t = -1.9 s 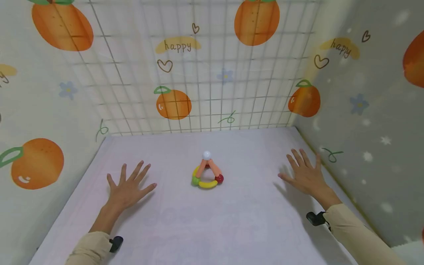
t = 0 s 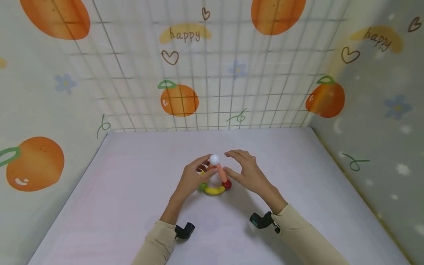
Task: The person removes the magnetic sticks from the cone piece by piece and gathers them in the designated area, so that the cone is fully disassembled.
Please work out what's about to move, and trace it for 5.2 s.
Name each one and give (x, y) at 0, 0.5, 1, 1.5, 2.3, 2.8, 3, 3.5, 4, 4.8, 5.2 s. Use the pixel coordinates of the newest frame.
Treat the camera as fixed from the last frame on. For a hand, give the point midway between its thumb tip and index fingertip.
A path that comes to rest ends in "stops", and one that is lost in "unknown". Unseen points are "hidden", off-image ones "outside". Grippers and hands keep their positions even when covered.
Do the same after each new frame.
white magnetic ball: (215, 159) (215, 159) (217, 157) (238, 149) (251, 158) (250, 161) stops
straight pink magnetic stick: (222, 174) (222, 174) (222, 174) (222, 174) (222, 174) (222, 174) (222, 174) (222, 174) (221, 172) (230, 173) (236, 175)
right hand: (223, 163) (213, 162) (214, 158) (236, 152) (248, 158) (249, 162) (249, 162) (233, 161) (216, 166) (230, 169) (239, 172)

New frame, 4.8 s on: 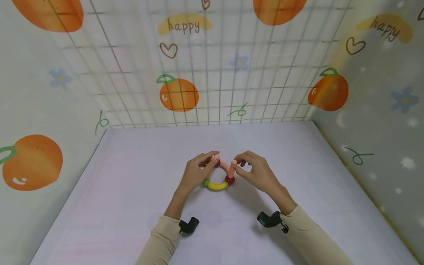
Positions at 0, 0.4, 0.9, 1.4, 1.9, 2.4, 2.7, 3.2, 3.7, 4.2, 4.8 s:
straight pink magnetic stick: (232, 169) (238, 171) (244, 174) (246, 175) (246, 178) (246, 179) stops
straight pink magnetic stick: (211, 167) (211, 167) (211, 167) (211, 167) (211, 167) (211, 167) (211, 167) (210, 168) (208, 168) (205, 168) (197, 168)
left hand: (216, 156) (216, 156) (216, 156) (216, 156) (215, 156) (215, 156) (215, 155) (212, 157) (212, 158) (206, 160) (193, 162)
right hand: (232, 165) (242, 168) (250, 172) (254, 175) (255, 179) (255, 182) (254, 183) (243, 177) (227, 176) stops

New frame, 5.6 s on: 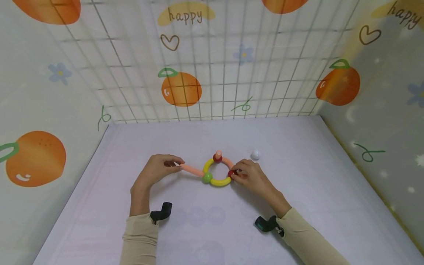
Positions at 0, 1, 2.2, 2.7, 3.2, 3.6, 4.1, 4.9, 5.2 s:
straight pink magnetic stick: (191, 170) (191, 175) (182, 174) stops
straight pink magnetic stick: (219, 154) (219, 154) (217, 154) (223, 147) (246, 146) (253, 154) (257, 159) stops
left hand: (182, 166) (184, 170) (217, 156) (216, 157) (214, 159) (214, 158) (215, 159) (215, 158) (222, 162)
right hand: (230, 174) (230, 174) (215, 157) (226, 148) (253, 147) (260, 154) (265, 160) (266, 160) (261, 162)

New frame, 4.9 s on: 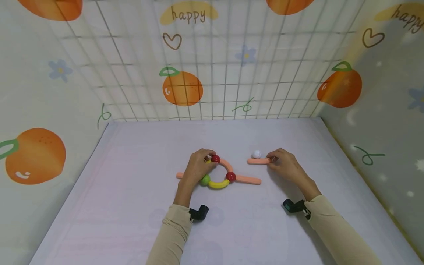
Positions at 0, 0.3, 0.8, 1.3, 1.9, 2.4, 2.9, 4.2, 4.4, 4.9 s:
straight pink magnetic stick: (248, 180) (248, 180) (248, 180) (246, 181) (244, 187) (251, 174) (257, 167) stops
left hand: (215, 159) (223, 163) (231, 174) stops
right hand: (267, 161) (262, 163) (250, 177) (250, 184) (249, 186) (255, 176) (260, 168) stops

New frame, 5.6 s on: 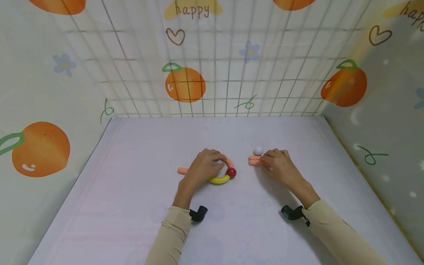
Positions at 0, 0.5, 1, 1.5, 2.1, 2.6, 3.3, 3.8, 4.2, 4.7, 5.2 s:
straight pink magnetic stick: (184, 171) (188, 175) (193, 180) (204, 188) (216, 189) (225, 182) (231, 173) (228, 172) (230, 173) (227, 178) (243, 169)
green magnetic ball: hidden (206, 175) (207, 177) (215, 173) (218, 170) (219, 166) stops
ring of curved magnetic sticks and red balls: (220, 169) (219, 170) (215, 167) (212, 163) (209, 163) (206, 164) (204, 170) stops
left hand: (224, 162) (216, 156) (208, 156) (200, 156) (196, 162) (195, 168) (202, 174) (216, 164) stops
right hand: (260, 164) (253, 166) (253, 170) (251, 174) (248, 173) (245, 176) (239, 176) (233, 173) (234, 175) (233, 179) (248, 172)

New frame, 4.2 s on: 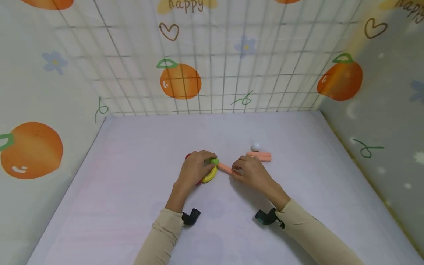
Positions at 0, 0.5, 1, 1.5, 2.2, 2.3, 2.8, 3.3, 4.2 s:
straight pink magnetic stick: (227, 170) (225, 175) (241, 166) (254, 161) (257, 162) (257, 163) (255, 163) (257, 163) (259, 162)
green magnetic ball: (215, 161) (214, 161) (215, 162) (215, 162) (215, 163) (215, 163) (217, 164) (223, 168) (221, 167)
right hand: (232, 172) (231, 176) (246, 168) (258, 165) (262, 163) (262, 163) (260, 163) (238, 168) (220, 168)

